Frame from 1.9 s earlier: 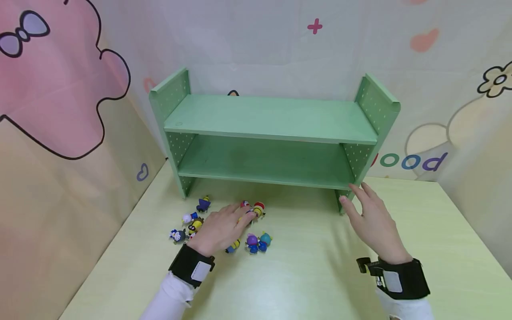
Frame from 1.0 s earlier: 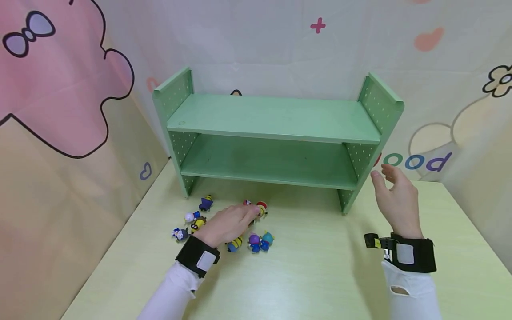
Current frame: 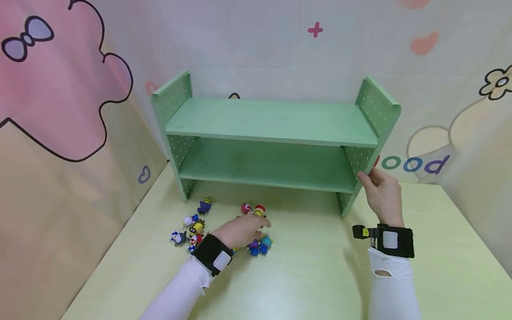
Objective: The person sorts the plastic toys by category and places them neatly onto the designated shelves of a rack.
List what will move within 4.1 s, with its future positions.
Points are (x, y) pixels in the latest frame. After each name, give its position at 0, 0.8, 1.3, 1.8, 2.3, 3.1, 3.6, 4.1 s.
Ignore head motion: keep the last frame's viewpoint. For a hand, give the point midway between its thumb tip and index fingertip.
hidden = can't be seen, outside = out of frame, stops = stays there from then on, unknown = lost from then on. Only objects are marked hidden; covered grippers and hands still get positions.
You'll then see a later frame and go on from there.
Doraemon figurine with teal hat: (266, 244) (266, 244) (268, 243) (271, 240) (273, 226) (292, 202) (309, 188) (331, 175)
left hand: (270, 227) (275, 237) (275, 236) (279, 234) (283, 228) (301, 199) (313, 183) (334, 171)

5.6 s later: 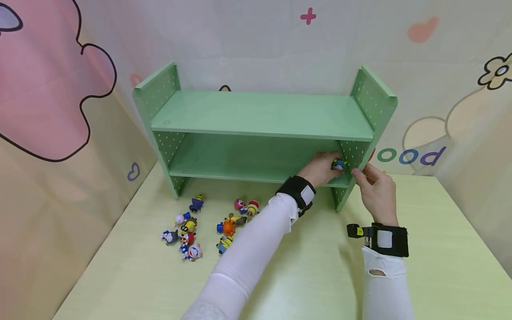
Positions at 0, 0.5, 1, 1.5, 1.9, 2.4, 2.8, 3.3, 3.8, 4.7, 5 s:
left hand: (342, 166) (340, 165) (328, 165) (292, 171) (271, 178) (259, 190) (257, 192) (250, 190) (247, 192) (249, 200) (248, 198)

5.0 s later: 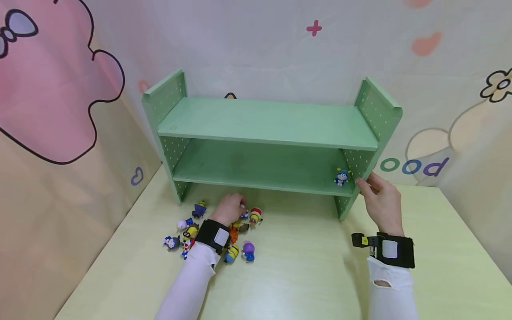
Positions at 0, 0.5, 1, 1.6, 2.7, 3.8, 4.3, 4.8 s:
Doraemon figurine with pink hat: (244, 212) (245, 204) (254, 205) (264, 201) (305, 171) (318, 174) stops
left hand: (251, 205) (253, 199) (262, 198) (272, 196) (310, 167) (323, 170) stops

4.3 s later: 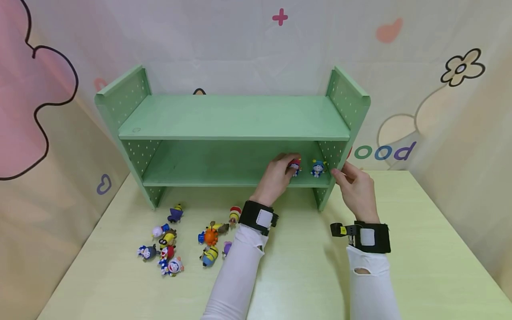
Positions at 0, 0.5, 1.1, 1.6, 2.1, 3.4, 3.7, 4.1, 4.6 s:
left hand: (300, 163) (301, 164) (301, 164) (300, 165) (286, 169) (245, 225) (242, 234) (239, 242) unknown

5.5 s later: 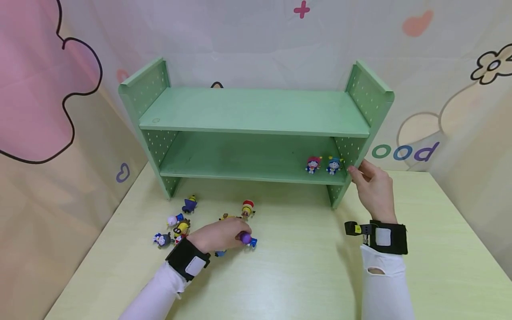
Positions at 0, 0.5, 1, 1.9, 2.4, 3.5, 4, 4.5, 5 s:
Doraemon figurine with purple hat: (248, 240) (249, 231) (250, 214) (267, 174) (276, 169) (287, 163) (290, 163) (294, 163) (295, 162)
left hand: (251, 238) (254, 229) (255, 213) (271, 173) (280, 166) (293, 161) (296, 160) stops

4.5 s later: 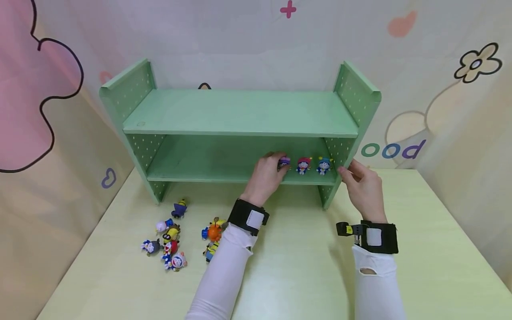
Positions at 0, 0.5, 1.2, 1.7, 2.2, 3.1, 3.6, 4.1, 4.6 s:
left hand: (291, 162) (291, 162) (290, 159) (292, 165) (273, 176) (220, 200) (218, 203) (192, 200) (172, 216)

